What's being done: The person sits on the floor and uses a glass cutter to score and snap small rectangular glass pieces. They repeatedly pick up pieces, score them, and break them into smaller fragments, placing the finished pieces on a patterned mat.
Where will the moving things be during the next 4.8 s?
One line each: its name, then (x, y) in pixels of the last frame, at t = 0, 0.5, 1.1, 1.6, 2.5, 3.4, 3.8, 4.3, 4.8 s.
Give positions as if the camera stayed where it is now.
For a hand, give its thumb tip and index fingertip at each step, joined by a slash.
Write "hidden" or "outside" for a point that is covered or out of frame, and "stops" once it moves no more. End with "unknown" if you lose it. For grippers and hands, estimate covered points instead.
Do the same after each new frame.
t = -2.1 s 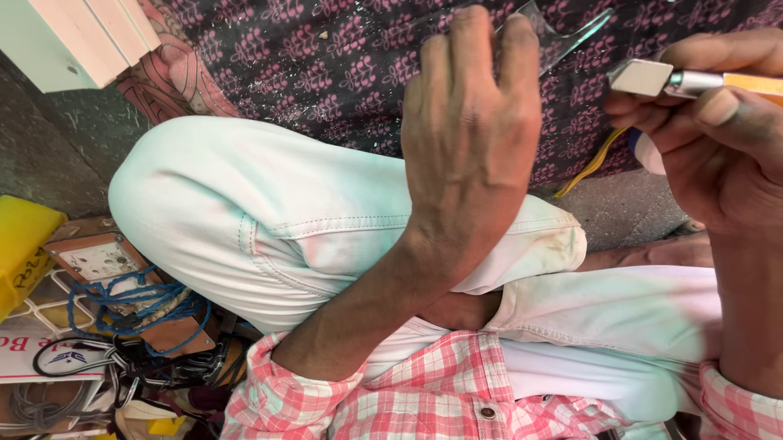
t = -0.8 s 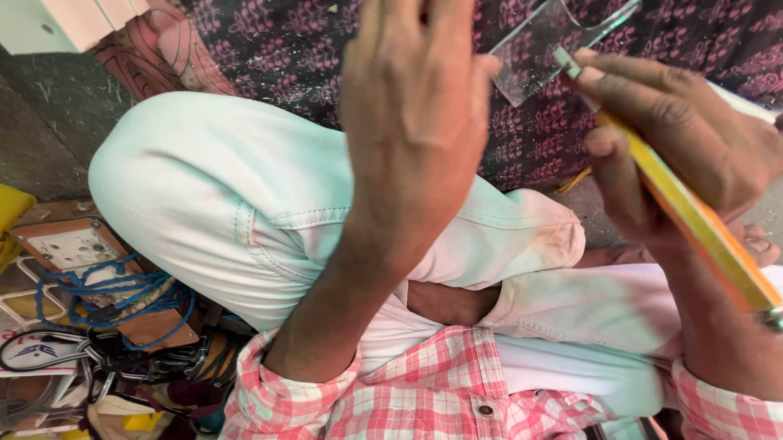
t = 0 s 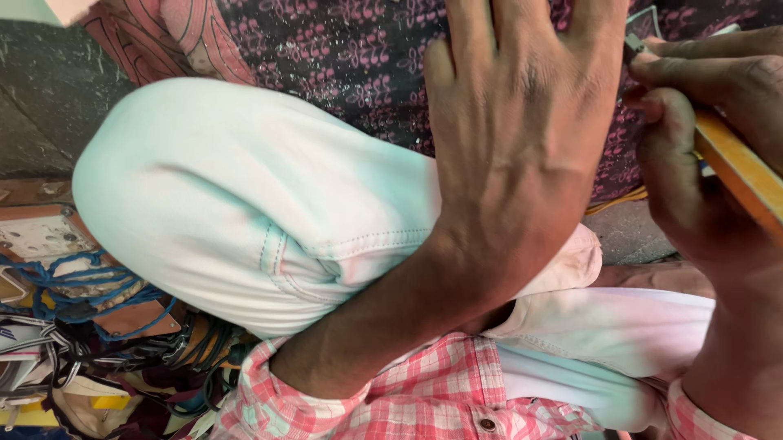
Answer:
yellow-handled glass cutter: (734, 159) (632, 29) (714, 99) hidden hidden hidden (718, 227) outside outside
small clear glass piece: (642, 27) (647, 32) (663, 13) hidden hidden hidden (672, 83) (647, 71) (637, 106)
left hand: (574, 47)/outside (519, 29)/outside (562, 49)/(569, 7) (551, 142)/(574, 133) (583, 172)/(571, 182) (589, 172)/(567, 181) (549, 143)/(551, 97) (649, 120)/(643, 70) (696, 189)/(708, 164)
right hand: (679, 95)/(660, 66) (680, 58)/(642, 44) (681, 64)/(651, 52) (654, 166)/(632, 156) (627, 194)/(612, 193) (608, 200)/(597, 206) (648, 172)/(637, 183) outside outside

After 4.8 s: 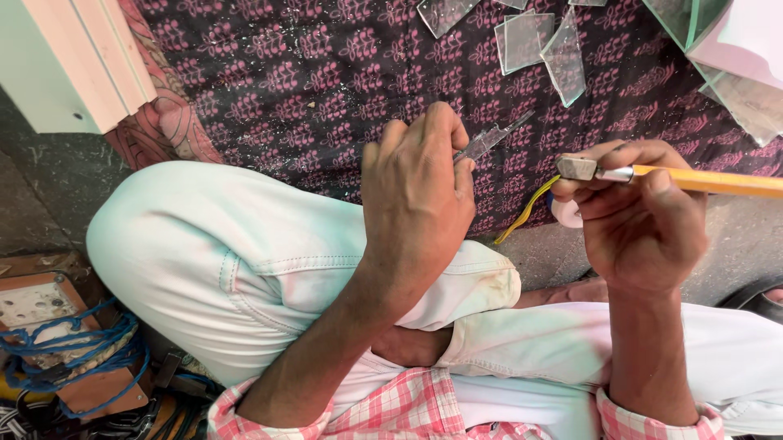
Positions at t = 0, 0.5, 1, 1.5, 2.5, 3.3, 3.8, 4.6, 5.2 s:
yellow-handled glass cutter: (691, 180) (537, 179) (513, 197) (507, 183) (610, 162) (631, 306) (610, 246) (520, 233) (538, 221)
small clear glass piece: (487, 139) (478, 122) (487, 132) (430, 131) (485, 187) (500, 174) (474, 172) (458, 146) (446, 127)
left hand: (467, 159)/(453, 139) (454, 122)/(414, 66) (438, 133)/(378, 60) (419, 123)/(329, 44) (496, 191)/(505, 149) (486, 201)/(488, 146) (467, 152)/(451, 128) (463, 132)/(467, 98) (423, 109)/(423, 80)
right hand: (663, 176)/(612, 174) (546, 226)/(541, 231) (516, 239)/(497, 239) (523, 226)/(505, 227) (608, 224)/(570, 226) (569, 285)/(582, 270) (552, 205)/(554, 190) (477, 206)/(484, 171) (511, 184)/(502, 141)

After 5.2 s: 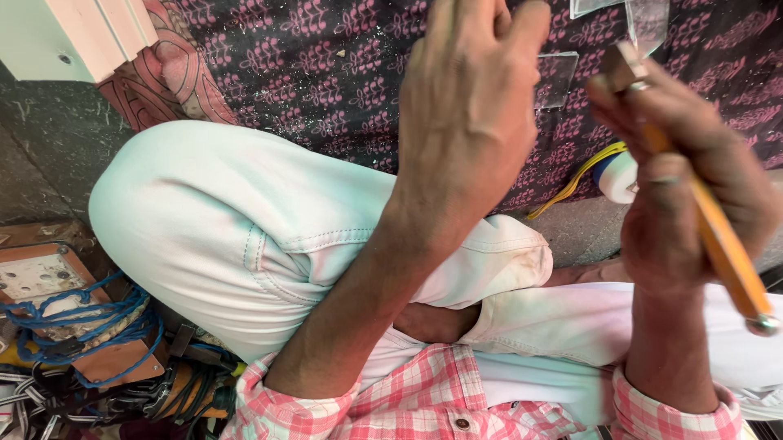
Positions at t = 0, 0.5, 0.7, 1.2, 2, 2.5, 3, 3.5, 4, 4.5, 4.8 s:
yellow-handled glass cutter: (697, 202) (604, 147) (596, 124) (595, 89) (627, 90) (624, 78) (608, 70) hidden hidden hidden (625, 89)
small clear glass piece: (553, 81) (548, 26) outside outside outside outside outside outside outside outside outside
left hand: (524, 57)/(533, 19) (512, 24)/outside outside outside outside outside outside outside outside outside outside
right hand: (671, 154)/(644, 98) (570, 91)/(566, 53) (561, 81)/(567, 16) (572, 47)/outside (585, 56)/(570, 0) (588, 66)/(569, 9) (578, 52)/outside (536, 87)/(526, 54) (536, 92)/(531, 64) (624, 87)/(617, 69) (584, 77)/(594, 54)

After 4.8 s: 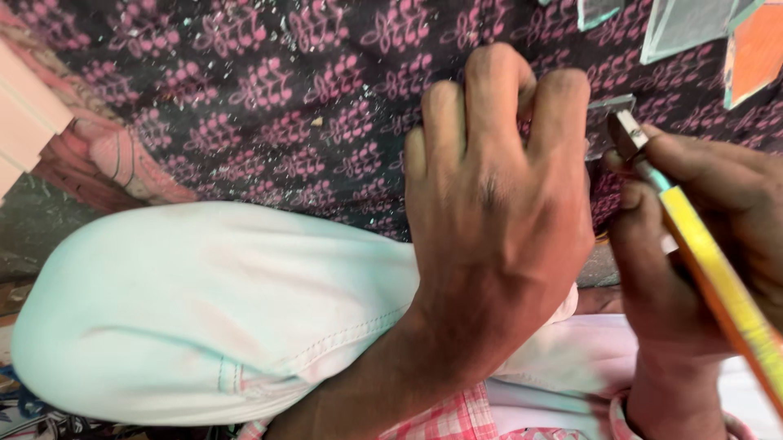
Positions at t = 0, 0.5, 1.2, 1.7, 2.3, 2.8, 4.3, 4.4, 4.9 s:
yellow-handled glass cutter: (707, 257) (673, 183) (669, 114) (678, 163) outside outside outside outside outside
small clear glass piece: (602, 125) (604, 28) outside outside hidden hidden hidden hidden hidden
left hand: (551, 118)/(550, 125) (563, 35)/(568, 3) outside outside outside/(751, 272) outside outside outside (745, 238)/(690, 223)
right hand: (648, 216)/(667, 196) (620, 117)/(650, 94) (592, 83)/(601, 49) (642, 142)/(672, 161) outside/(777, 415) (719, 389)/(750, 379) (770, 412)/(739, 392) (759, 405)/(739, 394) (690, 398)/(744, 391)

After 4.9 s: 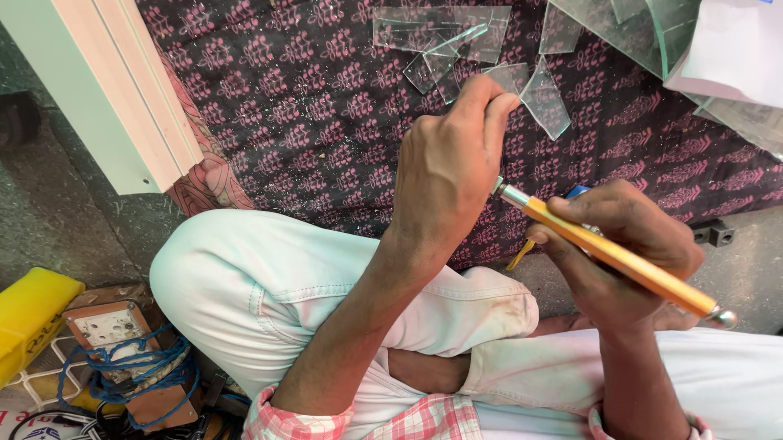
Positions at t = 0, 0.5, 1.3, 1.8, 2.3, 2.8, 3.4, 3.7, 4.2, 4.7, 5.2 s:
yellow-handled glass cutter: (608, 252) (642, 244) (646, 258) (651, 286) (651, 300) (641, 244) (631, 238) (601, 234) (543, 206) (496, 165) (502, 158)
small clear glass piece: hidden hidden hidden (455, 154) (455, 154) (455, 154) (455, 154) (455, 154) (446, 105) (439, 80) (437, 79)
left hand: (511, 97)/(500, 105) (570, 147)/(563, 122) (546, 113)/(529, 91) (579, 155)/(572, 126) (605, 166)/(583, 128) (531, 173)/(530, 151) (530, 186)/(520, 135) (469, 139)/(449, 93) (434, 109)/(436, 95) (424, 100)/(423, 94) (423, 98)/(422, 94)
right hand: (541, 220)/(567, 206) (648, 211)/(601, 254) (603, 244)/(634, 222) (563, 253)/(587, 214) (548, 245)/(585, 231) (553, 206)/(578, 200) (559, 206)/(588, 200) (531, 190)/(552, 193) (488, 145)/(507, 148) (469, 120)/(484, 122) (479, 119)/(499, 127)

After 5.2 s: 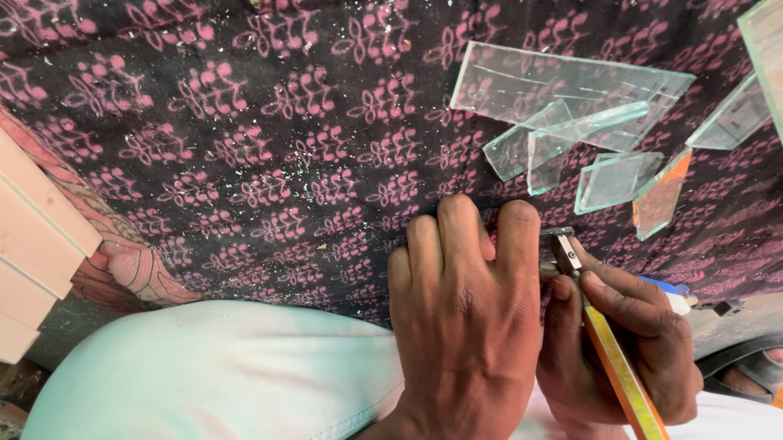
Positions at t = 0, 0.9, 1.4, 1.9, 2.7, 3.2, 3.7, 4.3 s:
yellow-handled glass cutter: (612, 357) (621, 391) (637, 398) (628, 400) (614, 412) (606, 429) (602, 439) outside
small clear glass piece: (549, 244) (525, 267) (503, 296) (492, 278) (486, 288) (488, 288) (483, 287) (472, 286)
left hand: (509, 247)/(511, 245) (505, 267)/(495, 255) (487, 279)/(475, 271) (472, 252)/(469, 264) (470, 255)/(465, 269) (471, 262)/(465, 274) (460, 250)/(462, 268) (451, 256)/(452, 271)
right hand: (573, 273)/(601, 291) (566, 290)/(590, 317) (556, 306)/(578, 323) (554, 302)/(578, 318) (537, 311)/(567, 338) (528, 315)/(563, 345) (527, 320)/(556, 346) (545, 312)/(556, 348)

